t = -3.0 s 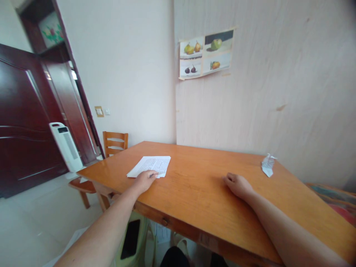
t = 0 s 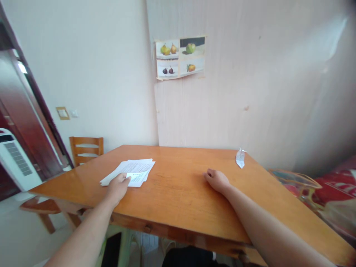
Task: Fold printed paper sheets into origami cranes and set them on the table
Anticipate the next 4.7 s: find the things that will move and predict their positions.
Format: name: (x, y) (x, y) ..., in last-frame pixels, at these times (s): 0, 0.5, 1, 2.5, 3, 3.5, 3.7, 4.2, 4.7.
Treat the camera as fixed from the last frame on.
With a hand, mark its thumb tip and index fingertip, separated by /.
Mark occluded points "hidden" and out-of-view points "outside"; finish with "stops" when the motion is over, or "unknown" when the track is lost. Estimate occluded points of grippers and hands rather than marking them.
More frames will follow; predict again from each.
printed paper sheet: hidden (133, 172) (163, 172) (192, 190) stops
origami paper crane: (240, 158) (240, 158) (240, 158) (240, 158) (240, 158) (240, 157) (240, 158) (230, 155) (201, 160)
right hand: (205, 174)/(209, 180) (205, 174)/(208, 180) (205, 174)/(207, 179) (207, 181)/(206, 180) (212, 166)/(211, 169) (242, 156)/(245, 155) (241, 155)/(243, 155) (234, 154)/(233, 156) (204, 159)/(203, 159)

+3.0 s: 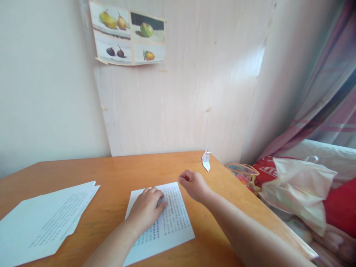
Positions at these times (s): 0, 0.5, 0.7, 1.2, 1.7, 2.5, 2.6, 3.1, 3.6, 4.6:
origami paper crane: (206, 160) (206, 160) (206, 161) (197, 160) (168, 174) (161, 189) (161, 194) (161, 202) (159, 204) (160, 205)
left hand: (165, 203)/(164, 201) (164, 202)/(165, 200) (165, 202)/(165, 200) (165, 202)/(165, 199) (149, 180)/(150, 176) (148, 178)/(148, 175) (149, 179)/(149, 176) (153, 183)/(154, 183) (155, 185)/(157, 186) (155, 186)/(154, 191)
right hand: (181, 179)/(180, 183) (208, 159)/(210, 157) (206, 158)/(209, 158) (201, 158)/(201, 160) (172, 172)/(170, 173) (166, 182)/(165, 184) (165, 186)/(164, 187) (166, 192)/(163, 190) (161, 184)/(161, 184) (160, 187)/(159, 189)

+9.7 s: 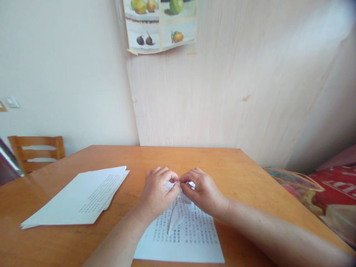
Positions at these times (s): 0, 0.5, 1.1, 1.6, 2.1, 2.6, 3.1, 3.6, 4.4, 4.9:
origami paper crane: (179, 205) (178, 205) (177, 205) (189, 205) stops

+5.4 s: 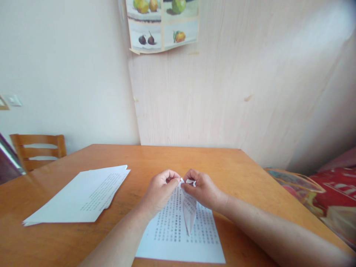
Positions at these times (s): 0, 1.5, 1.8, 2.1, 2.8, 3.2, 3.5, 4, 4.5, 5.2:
left hand: (182, 179)/(181, 182) (178, 180)/(179, 180) (180, 178)/(179, 182) (178, 177)/(180, 181) (187, 189)/(187, 185) (185, 187)/(189, 185) (188, 188)/(186, 185) (191, 187)/(188, 186) (189, 185)/(186, 184) (191, 188)/(188, 186)
right hand: (184, 185)/(184, 185) (183, 186)/(185, 186) (184, 186)/(184, 186) (184, 188)/(184, 183) (196, 193)/(194, 183) (200, 179)/(197, 177) (197, 179)/(196, 179) (196, 181)/(195, 181) (190, 182)/(189, 181) (189, 185)/(190, 185)

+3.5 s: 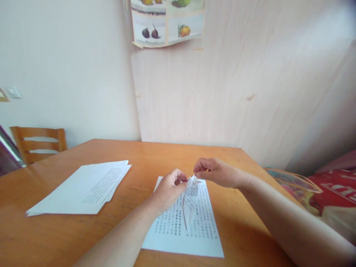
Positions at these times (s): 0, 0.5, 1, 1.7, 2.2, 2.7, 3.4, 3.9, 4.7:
right hand: (198, 176)/(197, 175) (197, 177)/(196, 177) (191, 179)/(190, 178) (190, 181)/(191, 182) (191, 181)/(192, 183) (192, 180)/(194, 183) (191, 180)/(192, 180) (195, 181)/(195, 182) (195, 181)/(196, 185)

